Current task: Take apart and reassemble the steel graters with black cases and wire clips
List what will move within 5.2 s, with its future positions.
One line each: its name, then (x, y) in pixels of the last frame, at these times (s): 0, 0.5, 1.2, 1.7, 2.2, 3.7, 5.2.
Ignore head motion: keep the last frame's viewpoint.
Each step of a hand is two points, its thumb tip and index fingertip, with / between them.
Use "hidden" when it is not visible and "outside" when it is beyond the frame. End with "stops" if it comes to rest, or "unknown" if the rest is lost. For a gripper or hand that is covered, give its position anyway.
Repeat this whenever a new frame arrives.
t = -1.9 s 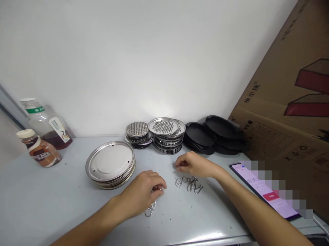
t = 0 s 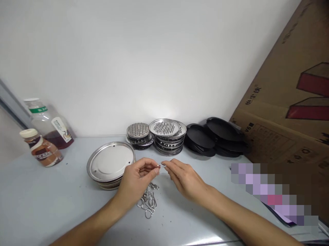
steel wire clip: (164, 165) (162, 165) (189, 178) hidden hidden hidden hidden
small steel ring: (158, 166) (159, 165) (173, 184) hidden hidden hidden hidden
steel wire clip: hidden hidden hidden (156, 189) (160, 189) (164, 165) (171, 163)
small steel ring: hidden hidden hidden hidden hidden (160, 167) (174, 181)
left hand: (160, 170)/(158, 167) (156, 170)/(161, 168) (169, 181)/(177, 180) (158, 195)/(162, 185) (163, 186)/(162, 188) (160, 172)/(161, 173) (174, 185)/(178, 185)
right hand: (167, 170)/(160, 165) (165, 168)/(158, 164) (190, 177)/(187, 181) (181, 189)/(178, 187) (178, 188)/(178, 188) (171, 170)/(161, 162) (171, 162)/(170, 167)

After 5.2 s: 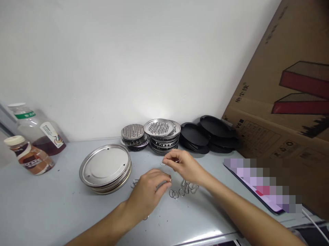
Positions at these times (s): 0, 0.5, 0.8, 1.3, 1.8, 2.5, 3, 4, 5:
steel wire clip: (166, 163) (185, 179) hidden hidden hidden hidden hidden hidden hidden
small steel ring: (169, 180) (172, 193) (172, 193) hidden hidden hidden hidden hidden hidden
steel wire clip: hidden hidden (153, 186) (156, 178) (161, 168) (160, 173) (160, 175) (158, 169) (160, 168)
left hand: (169, 184)/(173, 185) (154, 184)/(162, 182) (156, 187)/(161, 185) (155, 173)/(158, 172) (155, 172)/(156, 169) (156, 171)/(156, 164) (156, 174)/(157, 173) (157, 173)/(154, 174) (156, 174)/(161, 172)
right hand: (166, 162)/(165, 167) (183, 178)/(183, 179) (171, 179)/(169, 179) (161, 187)/(156, 181) (159, 169)/(157, 171) (160, 170)/(155, 166) (159, 175)/(155, 166) (161, 167)/(156, 163) (166, 170)/(157, 163)

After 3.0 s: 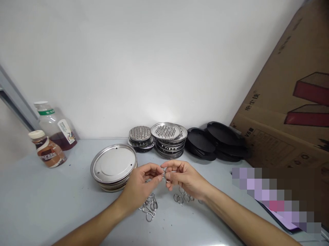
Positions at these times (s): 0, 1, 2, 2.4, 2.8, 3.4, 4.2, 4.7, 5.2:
steel wire clip: (167, 177) (165, 171) (168, 170) (167, 161) (194, 184) hidden hidden hidden hidden
small steel ring: (163, 172) (161, 171) (163, 168) (173, 176) (182, 190) hidden hidden hidden hidden
steel wire clip: hidden hidden hidden hidden hidden (152, 197) (165, 189) (165, 180) (166, 180)
small steel ring: hidden hidden hidden hidden hidden hidden (162, 180) (160, 174) (165, 173)
left hand: (164, 176)/(164, 175) (164, 174)/(160, 175) (163, 175)/(168, 174) (169, 183)/(172, 184) (175, 193)/(183, 195) (154, 215)/(161, 196) (163, 178)/(166, 178) (159, 173)/(160, 172) (166, 180)/(165, 180)
right hand: (166, 176)/(162, 167) (168, 169)/(163, 165) (173, 173)/(165, 165) (172, 163)/(165, 160) (194, 184)/(195, 185) (185, 183)/(188, 183) (167, 185)/(158, 183) (166, 180)/(164, 174) (165, 172)/(166, 170)

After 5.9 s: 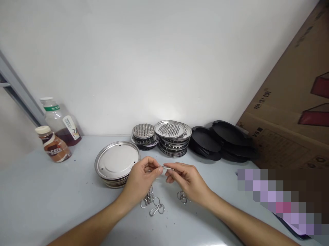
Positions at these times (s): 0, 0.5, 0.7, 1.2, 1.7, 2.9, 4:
steel wire clip: hidden hidden hidden hidden hidden (177, 178) (173, 169)
small steel ring: hidden hidden hidden hidden hidden (175, 175) (168, 168)
left hand: (163, 168)/(159, 168) (164, 170)/(163, 169) (165, 171)/(167, 168) (163, 169)/(167, 165) (164, 167)/(167, 166) (178, 178)/(178, 180) (169, 171)/(170, 175)
right hand: (168, 172)/(163, 167) (172, 171)/(164, 167) (174, 172)/(165, 165) (172, 170)/(163, 164) (168, 164)/(162, 164) (181, 175)/(174, 171) (172, 174)/(168, 165)

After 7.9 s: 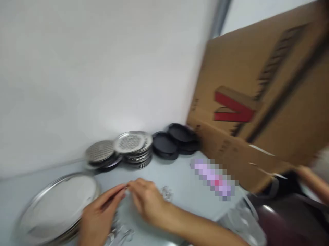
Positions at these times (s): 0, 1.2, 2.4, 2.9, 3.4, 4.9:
steel wire clip: (129, 186) (162, 193) hidden hidden hidden hidden
small steel ring: (125, 187) (147, 197) hidden hidden hidden hidden
steel wire clip: hidden hidden (132, 186) (133, 193) (133, 188) (129, 184)
left hand: (126, 189)/(125, 186) (142, 199)/(151, 196) (125, 185)/(123, 190) (133, 193)/(134, 195) (131, 192)/(130, 193) (127, 190)/(130, 183)
right hand: (128, 193)/(123, 196) (165, 196)/(160, 194) (137, 182)/(131, 182) (130, 187)/(129, 191) (134, 188)/(127, 191) (132, 187)/(122, 183)

